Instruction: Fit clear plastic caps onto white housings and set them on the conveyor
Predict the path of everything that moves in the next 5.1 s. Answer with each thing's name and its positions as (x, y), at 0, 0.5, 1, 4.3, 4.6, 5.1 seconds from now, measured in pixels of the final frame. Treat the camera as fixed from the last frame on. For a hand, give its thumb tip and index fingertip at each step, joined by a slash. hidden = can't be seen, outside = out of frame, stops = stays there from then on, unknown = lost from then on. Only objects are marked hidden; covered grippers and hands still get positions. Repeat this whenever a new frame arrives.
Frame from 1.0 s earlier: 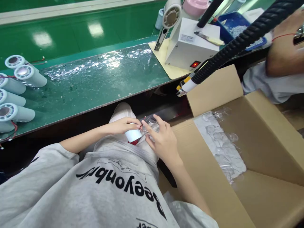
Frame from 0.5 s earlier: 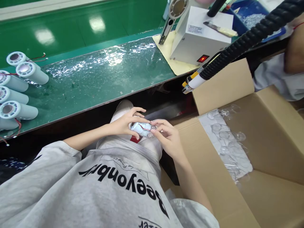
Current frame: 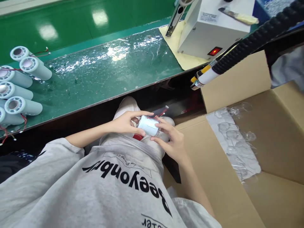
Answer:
white housing with wires: (148, 126) (150, 130) (152, 132) (116, 13) stops
white housing with wires: (36, 68) (36, 68) (36, 68) (83, 94) (116, 119) (136, 117)
clear plastic cap: (158, 129) (163, 133) (163, 136) hidden hidden hidden
clear plastic cap: hidden hidden hidden hidden (143, 112) (149, 120)
left hand: (147, 138)/(155, 115) (142, 143)/(161, 121) (143, 144)/(161, 122) (88, 89)/(95, 92) (133, 115)/(135, 116) (141, 130)/(148, 112)
right hand: (150, 137)/(153, 126) (155, 139)/(158, 125) (163, 129)/(157, 127) unknown

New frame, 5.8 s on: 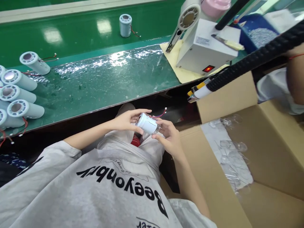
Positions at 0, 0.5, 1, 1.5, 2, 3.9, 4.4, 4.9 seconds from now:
white housing with wires: (147, 124) (186, 105) (170, 125) (161, 135) (158, 137) hidden (107, 29) (107, 29)
white housing with wires: (35, 63) (35, 63) (35, 63) (35, 63) (35, 63) (35, 63) (35, 63) (98, 94)
clear plastic cap: (158, 129) (185, 113) (175, 131) (172, 139) (169, 142) hidden hidden hidden
left hand: (145, 135)/(154, 113) (184, 108)/(184, 100) (160, 134)/(175, 118) (150, 147)/(171, 127) unknown
right hand: (151, 135)/(155, 123) (180, 113)/(184, 109) (167, 136)/(174, 126) (171, 142)/(168, 130) (176, 131)/(161, 134) unknown

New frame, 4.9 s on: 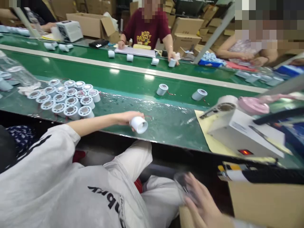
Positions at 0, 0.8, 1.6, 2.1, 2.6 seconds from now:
white housing with wires: (139, 124) (175, 177) (182, 186) (182, 189) (184, 189)
clear plastic cap: (185, 186) (176, 182) (181, 193) (180, 195) (179, 195)
left hand: (145, 117)/(142, 123) (160, 184)/(177, 172) (157, 190)/(183, 178) (156, 190)/(180, 178) (155, 190)/(180, 179)
right hand: (176, 184)/(179, 165) (181, 177)/(177, 186) (171, 194)/(177, 180) (183, 189)/(175, 180) (185, 179)/(165, 183)

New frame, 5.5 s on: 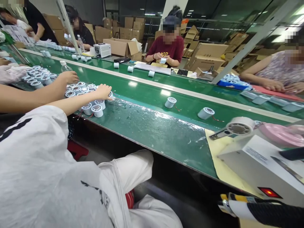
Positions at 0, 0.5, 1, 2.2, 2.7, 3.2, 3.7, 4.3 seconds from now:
white housing with wires: (109, 96) (134, 125) (148, 155) (152, 178) (150, 184) (150, 188) stops
clear plastic cap: hidden hidden outside (158, 192) (160, 199) (159, 205) (157, 208) (156, 206)
left hand: (114, 100)/(110, 91) (136, 117)/(134, 123) (157, 153)/(154, 158) (144, 184)/(164, 174) (138, 189)/(163, 183) (136, 191)/(164, 187) (134, 193)/(161, 192) (138, 192)/(164, 186)

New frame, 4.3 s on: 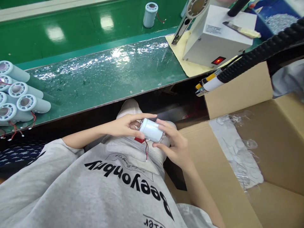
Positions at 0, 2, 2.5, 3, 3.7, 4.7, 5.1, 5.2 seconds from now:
white housing with wires: (152, 130) (116, 23) stops
white housing with wires: (33, 104) (33, 104) (33, 104) (88, 112) (143, 122) (147, 127) stops
clear plastic cap: hidden hidden hidden (146, 134) (153, 124) (160, 129) (159, 131) (160, 131)
left hand: (145, 140)/(159, 118) (49, 94)/(27, 95) (44, 115)/(51, 104) (89, 99)/(98, 107) (143, 134)/(150, 116) (142, 139)/(155, 117) stops

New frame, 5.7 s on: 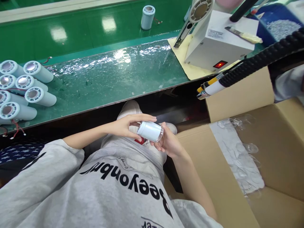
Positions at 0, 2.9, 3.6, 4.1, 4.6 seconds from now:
white housing with wires: (150, 132) (113, 27) stops
white housing with wires: (40, 96) (93, 111) (142, 125) (145, 125) (146, 130)
clear plastic cap: hidden (161, 127) (152, 127) (156, 129) (159, 132)
left hand: (143, 142)/(158, 123) (87, 104)/(94, 104) (144, 138)/(150, 119) (143, 137)/(153, 116) (141, 143)/(156, 121)
right hand: (159, 117)/(147, 133) (157, 132)/(150, 120) (151, 123)/(154, 131) (149, 137)/(151, 125) (153, 139)/(154, 124)

